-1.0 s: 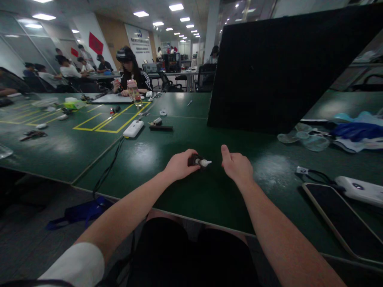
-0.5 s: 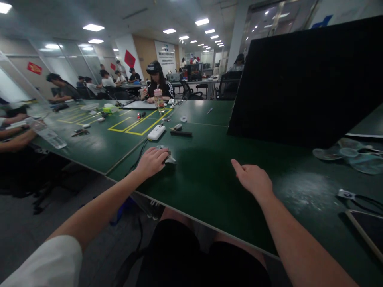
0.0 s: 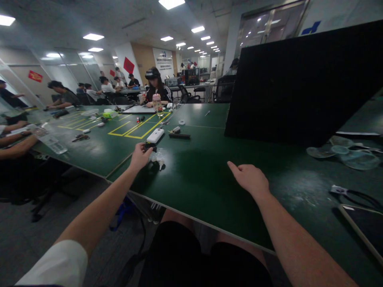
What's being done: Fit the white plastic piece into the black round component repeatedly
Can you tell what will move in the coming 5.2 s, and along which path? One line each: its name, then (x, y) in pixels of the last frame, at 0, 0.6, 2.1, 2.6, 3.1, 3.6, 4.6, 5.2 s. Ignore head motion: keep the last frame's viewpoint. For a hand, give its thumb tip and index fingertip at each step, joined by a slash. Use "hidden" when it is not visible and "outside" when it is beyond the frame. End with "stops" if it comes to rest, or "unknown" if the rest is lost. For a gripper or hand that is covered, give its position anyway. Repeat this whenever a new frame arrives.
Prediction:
black plastic housing: (149, 147) (240, 169) (211, 166) (211, 168) (208, 163) (208, 163) (209, 167) (162, 154)
white plastic shaft piece: (161, 163) hidden hidden hidden (218, 174) (221, 166) (220, 171) (169, 161)
small white gear disc: (154, 159) hidden (218, 169) (217, 171) (208, 165) (210, 165) (212, 169) (189, 163)
left hand: (152, 149)/(146, 144) (241, 174)/(235, 164) (214, 171)/(216, 160) (215, 175)/(218, 164) (208, 167)/(207, 157) (210, 169)/(209, 158) (212, 174)/(212, 163) (159, 162)/(165, 159)
right hand: (229, 164)/(236, 178) (255, 153)/(246, 169) (220, 169)/(219, 167) (220, 170)/(216, 170) (219, 178)/(217, 165) (225, 167)/(223, 165) (239, 156)/(237, 176) (232, 160)/(236, 176)

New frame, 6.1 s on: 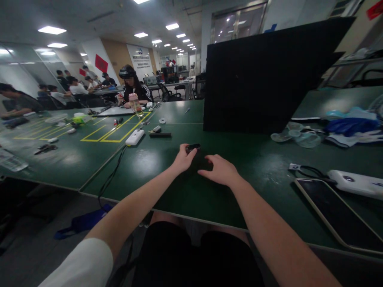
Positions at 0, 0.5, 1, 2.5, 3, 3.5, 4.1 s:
black plastic housing: (163, 150) (187, 147) (195, 163) (193, 162) (193, 162) (144, 159) (121, 150)
white plastic shaft piece: (180, 161) (210, 166) (212, 157) (197, 161) (199, 162) (144, 158) (190, 169)
right hand: (200, 170)/(205, 160) (208, 170)/(206, 164) (205, 160)/(209, 158) (203, 160)/(202, 162) (204, 154)/(211, 170) (207, 152)/(214, 168) (204, 155)/(210, 169)

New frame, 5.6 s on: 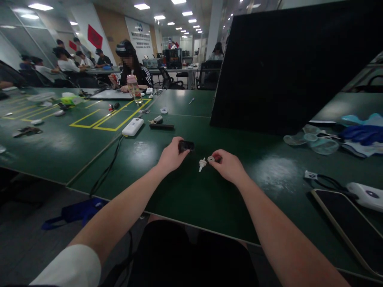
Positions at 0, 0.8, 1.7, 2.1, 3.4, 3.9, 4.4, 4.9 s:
black plastic housing: (187, 146) (195, 156) (198, 156) (198, 155) (194, 154) (196, 158) (197, 159) (194, 157)
white plastic shaft piece: (202, 164) (202, 164) (202, 164) (202, 164) (211, 162) (206, 158) stops
small white gear disc: (211, 159) (203, 157) (202, 157) hidden (195, 154) (199, 160) stops
left hand: (188, 150)/(183, 139) (199, 161)/(197, 150) (200, 161)/(198, 150) (198, 161)/(198, 150) (195, 159)/(193, 148) (200, 164)/(198, 153) stops
right hand: (210, 160)/(211, 157) (205, 157)/(208, 158) (205, 158)/(204, 155) (202, 159)/(202, 162) (209, 164)/(209, 164) (208, 157)/(207, 156) (207, 159)/(209, 162) (229, 146)/(231, 167)

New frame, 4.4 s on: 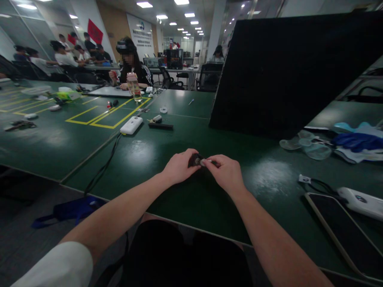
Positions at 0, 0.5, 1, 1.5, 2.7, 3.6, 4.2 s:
black plastic housing: (194, 160) (192, 158) (138, 147) (138, 149) (225, 157) (179, 141) (186, 155)
white plastic shaft piece: (203, 163) (202, 161) (144, 155) hidden (226, 172) hidden hidden
small white gear disc: (197, 161) (195, 160) (163, 171) (131, 183) (131, 183) (131, 183) hidden
left hand: (199, 165)/(197, 153) (196, 164)/(195, 152) (133, 159)/(144, 152) (141, 151)/(132, 144) (226, 160)/(220, 151) (180, 144)/(174, 137) (187, 159)/(187, 148)
right hand: (205, 161)/(206, 163) (227, 148)/(228, 169) (218, 151)/(221, 168) (216, 155)/(218, 169) (266, 144)/(250, 162) (220, 167)/(213, 161) (205, 171)/(206, 174)

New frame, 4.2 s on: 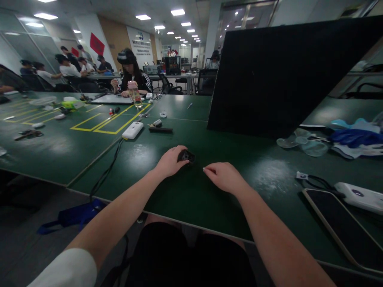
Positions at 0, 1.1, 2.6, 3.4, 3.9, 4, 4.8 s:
black plastic housing: (186, 156) (191, 164) stops
left hand: (187, 160)/(187, 149) (197, 170)/(196, 158) (195, 170)/(194, 158) (193, 166)/(190, 156) (194, 167)/(191, 156) stops
right hand: (205, 170)/(205, 174) (201, 161)/(199, 163) (198, 164)/(193, 164) (204, 168)/(201, 159) (202, 161)/(201, 160) (202, 162)/(200, 161) (201, 160)/(208, 172)

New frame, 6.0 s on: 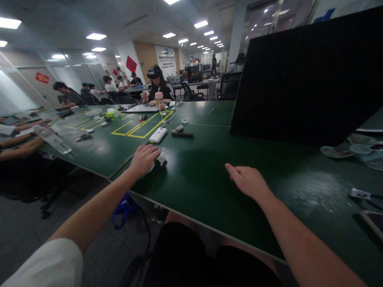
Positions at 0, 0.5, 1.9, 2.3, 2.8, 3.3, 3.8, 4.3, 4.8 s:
black plastic housing: (153, 147) (176, 151) (218, 169) (217, 166) (218, 166) (220, 168) (216, 159) (212, 157) (217, 166)
white plastic shaft piece: (162, 159) (162, 159) (162, 159) (162, 159) (162, 159) (162, 159) (162, 159) (162, 159) (244, 159)
small white gear disc: hidden hidden hidden (226, 171) (224, 168) (219, 164) (215, 161) (216, 163) (217, 165)
left hand: (156, 159)/(162, 153) (177, 150)/(171, 147) (223, 176)/(224, 164) (223, 173)/(222, 161) (220, 172)/(220, 160) (220, 173)/(222, 162) (217, 164)/(212, 153) (211, 154)/(209, 153) (217, 171)/(214, 159)
right hand: (227, 166)/(234, 182) (220, 175)/(230, 186) (226, 171)/(222, 170) (230, 167)/(233, 167) (225, 168)/(229, 175) (223, 168)/(226, 174) (245, 155)/(241, 164) (219, 179)/(225, 165) (239, 162)/(242, 156)

